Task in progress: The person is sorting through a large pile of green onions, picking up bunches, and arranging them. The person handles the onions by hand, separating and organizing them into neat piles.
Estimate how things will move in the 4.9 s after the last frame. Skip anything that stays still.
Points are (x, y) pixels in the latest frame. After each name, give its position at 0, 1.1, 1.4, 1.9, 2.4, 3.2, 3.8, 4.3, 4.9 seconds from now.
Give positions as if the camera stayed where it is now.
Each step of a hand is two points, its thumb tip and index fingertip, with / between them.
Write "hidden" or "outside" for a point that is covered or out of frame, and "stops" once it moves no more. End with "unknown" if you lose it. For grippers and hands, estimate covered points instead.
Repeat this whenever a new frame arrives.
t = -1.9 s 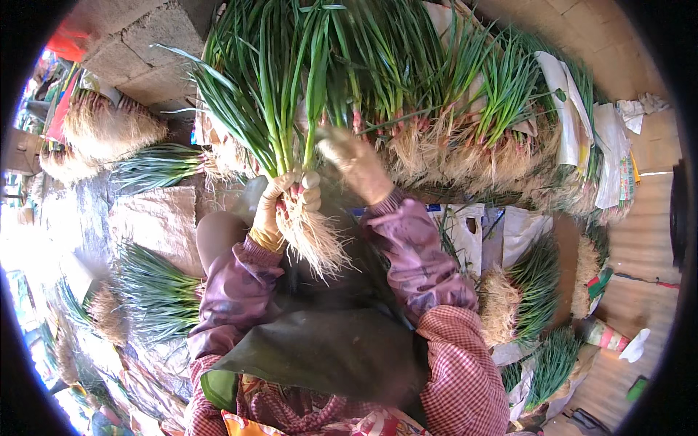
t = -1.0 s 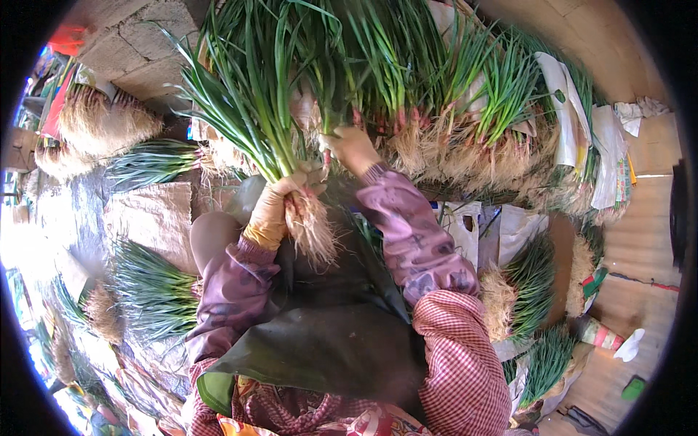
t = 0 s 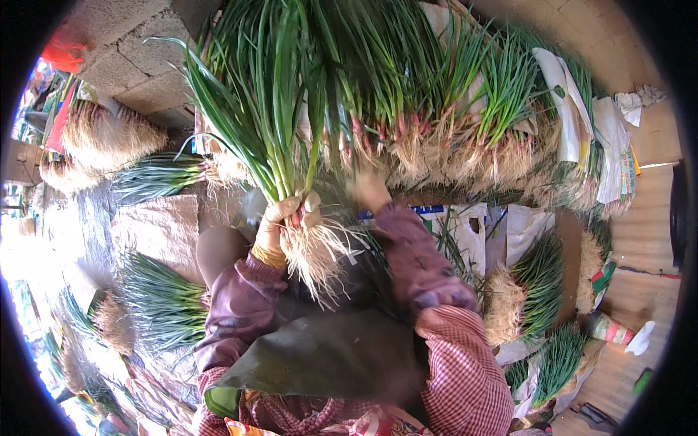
large bunch of green onions: (278, 150) (275, 142) (294, 144) (275, 143) (267, 152) (288, 149) (282, 151) (249, 144) (240, 154)
single green onion: hidden (367, 72) (338, 122) (306, 125) (295, 136) hidden hidden hidden hidden
single green onion: hidden hidden hidden hidden hidden (324, 127) (320, 140) (287, 122) (298, 128)
left hand: (292, 199)/(305, 191) (307, 182)/(315, 179) (331, 182)/(335, 182) (290, 184)/(302, 179) (278, 191)/(292, 189) (321, 189)/(329, 181) (300, 188)/(313, 177) (247, 202)/(266, 181) (261, 196)/(273, 185)
right hand: (350, 189)/(354, 189) (366, 98)/(371, 105) (340, 155)/(346, 156) (360, 214)/(362, 213) (357, 138)/(361, 147) (330, 157)/(333, 156) (344, 147)/(339, 149) (350, 212)/(347, 205) (342, 187)/(347, 185)

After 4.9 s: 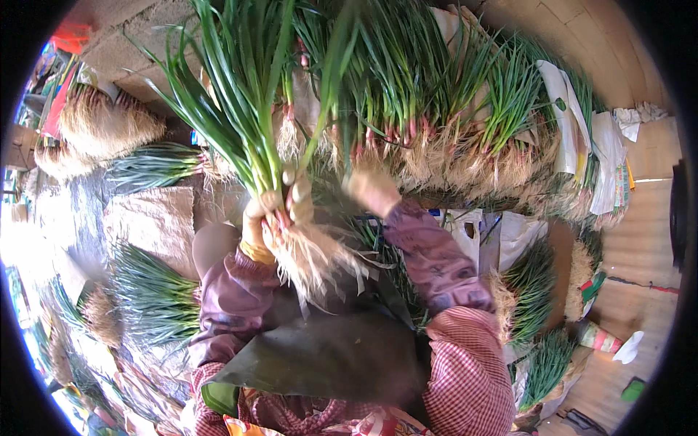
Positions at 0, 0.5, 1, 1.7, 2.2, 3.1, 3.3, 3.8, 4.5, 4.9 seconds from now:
large bunch of green onions: (256, 147) (272, 143) (289, 144) (283, 145) (279, 135) (276, 145) (275, 144) (276, 135) (272, 140) (285, 142)
single green onion: hidden hidden hidden hidden (340, 86) (316, 121) (309, 116) (315, 111) hidden hidden
left hand: (276, 193)/(288, 182) (300, 187)/(307, 172) (311, 188)/(322, 176) (296, 187)/(314, 178) (288, 176)/(313, 151) (275, 200)/(295, 183) (264, 192)/(285, 179) (265, 191)/(289, 176) (268, 186)/(295, 168) (289, 191)/(320, 165)
right hand: (348, 187)/(352, 185) (345, 99)/(351, 108) (356, 132)/(357, 139) (321, 142)/(317, 145) (343, 105)/(354, 110) (357, 129)/(347, 140) (324, 140)/(314, 159) (327, 170)/(319, 168) (349, 181)/(359, 183) (372, 100)/(371, 107)

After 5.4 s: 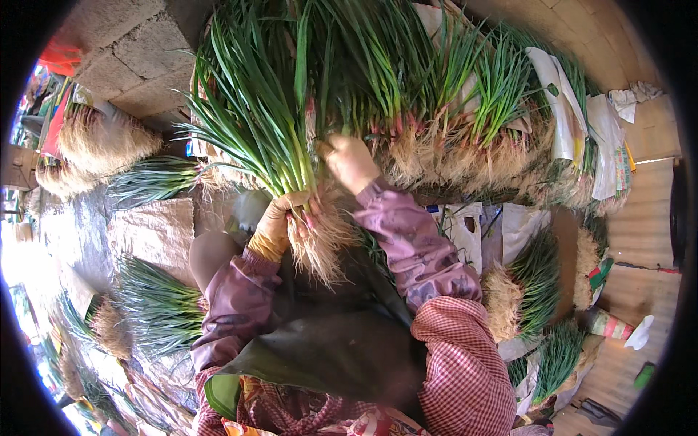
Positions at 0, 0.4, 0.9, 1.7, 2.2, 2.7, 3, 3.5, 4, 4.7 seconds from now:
large bunch of green onions: (281, 153) (267, 159) (241, 161) (290, 152) (288, 154) (291, 154) (282, 161) (280, 155) (274, 153) (290, 140)
single green onion: hidden hidden hidden (355, 116) (330, 130) hidden hidden hidden hidden hidden
single green onion: hidden hidden hidden hidden hidden (340, 131) (325, 151) (318, 139) (314, 142) hidden
left hand: (301, 192)/(313, 196) (275, 201)/(301, 194) (251, 206)/(277, 185) (306, 193)/(321, 194) (298, 196)/(317, 194) (304, 196)/(326, 183) (291, 198)/(313, 184) (276, 201)/(302, 186) (272, 203)/(295, 185) (305, 189)/(329, 167)
right hand: (320, 149)/(324, 150) (350, 139)/(344, 142) (358, 199)/(362, 195) (352, 118)/(357, 118) (350, 141)/(342, 155) (336, 152)/(339, 153) (320, 180)/(315, 183) (327, 142)/(312, 152) (348, 218)/(355, 217) (491, 105)/(492, 104)

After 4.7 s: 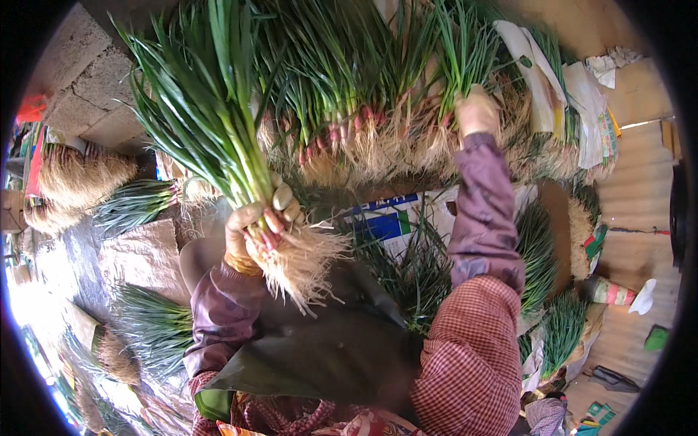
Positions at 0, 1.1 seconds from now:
large bunch of green onions: (234, 158) (256, 157)
left hand: (254, 207)/(279, 179) (272, 193)/(293, 179)
right hand: (456, 85)/(458, 84) (331, 176)/(336, 170)

